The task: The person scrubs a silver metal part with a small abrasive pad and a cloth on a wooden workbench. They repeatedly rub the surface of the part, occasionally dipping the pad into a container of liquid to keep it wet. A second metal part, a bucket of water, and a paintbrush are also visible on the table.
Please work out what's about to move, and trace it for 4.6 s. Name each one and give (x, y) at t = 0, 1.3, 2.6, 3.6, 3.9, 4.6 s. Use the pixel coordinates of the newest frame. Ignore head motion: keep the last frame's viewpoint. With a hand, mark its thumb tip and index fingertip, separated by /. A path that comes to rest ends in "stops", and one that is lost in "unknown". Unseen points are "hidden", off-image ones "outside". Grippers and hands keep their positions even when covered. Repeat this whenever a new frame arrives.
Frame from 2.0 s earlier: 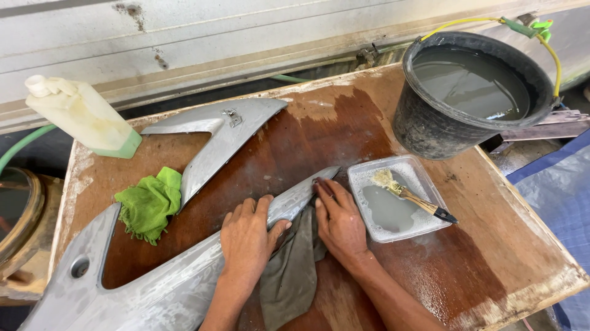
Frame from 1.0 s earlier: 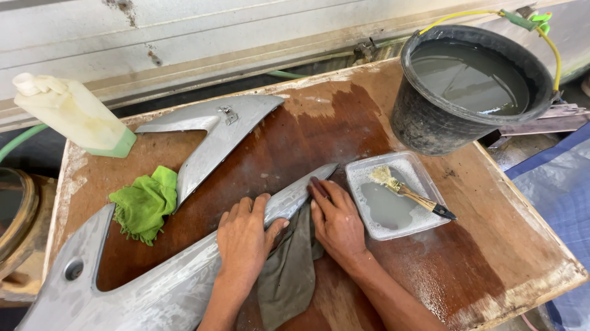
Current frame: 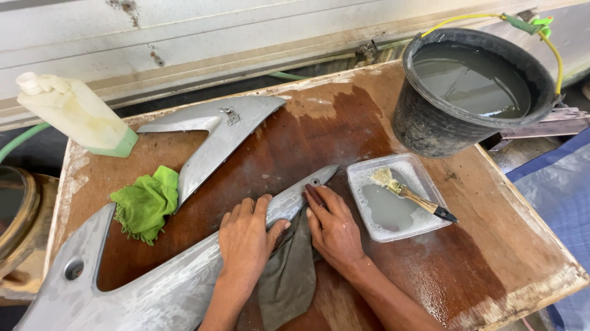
right hand: (310, 213)/(306, 192) (315, 201)/(313, 183) (309, 209)/(304, 191) (314, 202)/(311, 186) (314, 203)/(311, 185) (319, 204)/(317, 187)

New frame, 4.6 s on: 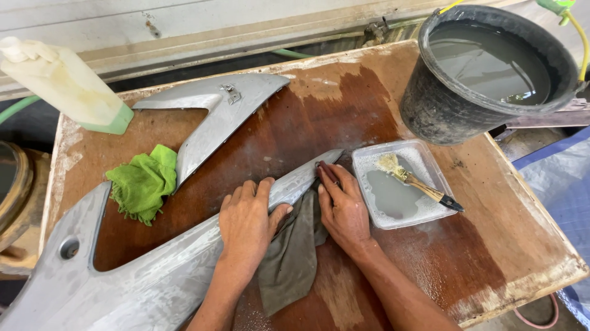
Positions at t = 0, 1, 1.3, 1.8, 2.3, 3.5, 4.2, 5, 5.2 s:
small dark red abrasive pad: (326, 172) (317, 181) (323, 175) (328, 173) (319, 179) (328, 170) (321, 180) (327, 172) (320, 177)
right hand: (321, 187)/(319, 169) (309, 197)/(305, 179) (316, 191)/(314, 172) (322, 187)/(321, 169) (310, 194)/(308, 173) (321, 186)/(320, 167) (311, 195)/(309, 174) (318, 188)/(317, 168) (313, 194)/(309, 175)

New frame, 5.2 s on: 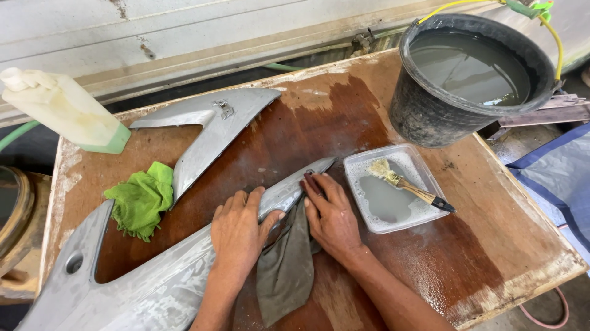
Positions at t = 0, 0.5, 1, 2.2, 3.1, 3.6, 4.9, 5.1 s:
right hand: (307, 201)/(302, 182) (305, 197)/(301, 179) (301, 203)/(295, 184) (304, 193)/(299, 175) (312, 192)/(310, 172) (310, 198)/(308, 175) (299, 204)/(296, 180) (307, 192)/(306, 171)

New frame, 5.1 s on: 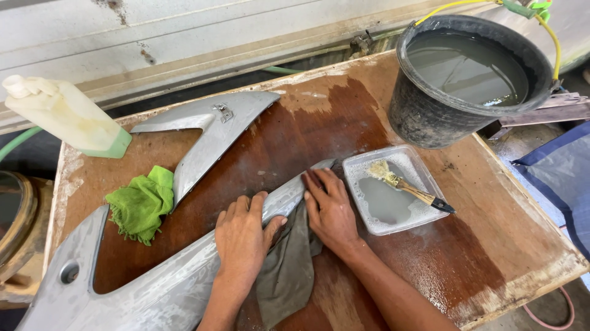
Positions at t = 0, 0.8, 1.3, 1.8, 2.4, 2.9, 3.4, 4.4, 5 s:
small dark red abrasive pad: (313, 179) (308, 182) (314, 178) (302, 188) (306, 187) (315, 183) (312, 187) stops
right hand: (307, 194)/(306, 174) (303, 198)/(301, 176) (309, 195)/(308, 173) (297, 209)/(294, 185) (303, 207)/(300, 182) (310, 202)/(308, 179) (306, 205)/(303, 184) stops

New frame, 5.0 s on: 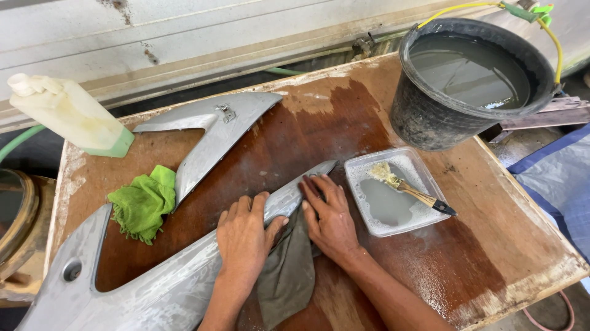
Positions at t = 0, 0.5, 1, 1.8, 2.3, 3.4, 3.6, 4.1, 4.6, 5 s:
small dark red abrasive pad: (311, 187) (314, 180) (309, 185) (312, 187) (317, 184) (297, 198) (310, 190) (296, 198) (299, 197) (302, 193)
right hand: (306, 205)/(304, 183) (309, 197)/(306, 177) (306, 205)/(302, 183) (308, 207)/(304, 183) (313, 204)/(310, 180) (295, 219)/(290, 195) (305, 210)/(303, 186) (296, 219)/(288, 194) (296, 219)/(291, 195) (301, 215)/(295, 191)

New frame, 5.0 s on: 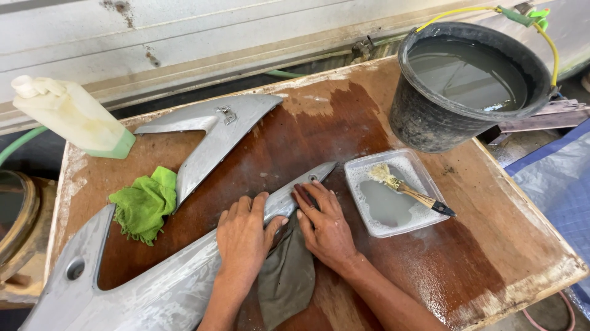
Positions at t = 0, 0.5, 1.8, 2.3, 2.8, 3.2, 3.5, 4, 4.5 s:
small dark red abrasive pad: (302, 194) (311, 186) (311, 183) (300, 189) (316, 181) (315, 182) (315, 183) (313, 180) (317, 184)
long silver panel with round hole: (159, 290) (159, 290) (158, 290) (159, 291) (158, 291) (159, 288) (160, 284) (169, 281) (171, 276)
left hand: (282, 218)/(261, 195) (282, 220)/(261, 195) (283, 220)/(262, 196) (281, 219)/(262, 195) (282, 219)/(262, 196) (281, 217)/(259, 194) (279, 212)/(258, 192) (304, 210)/(295, 181) (305, 203)/(301, 180)
right hand: (301, 215)/(295, 191) (307, 204)/(304, 181) (306, 200)/(304, 180) (298, 209)/(293, 187) (310, 200)/(309, 178) (310, 202)/(309, 180) (310, 201)/(310, 178) (312, 201)/(307, 177) (316, 203)/(308, 180)

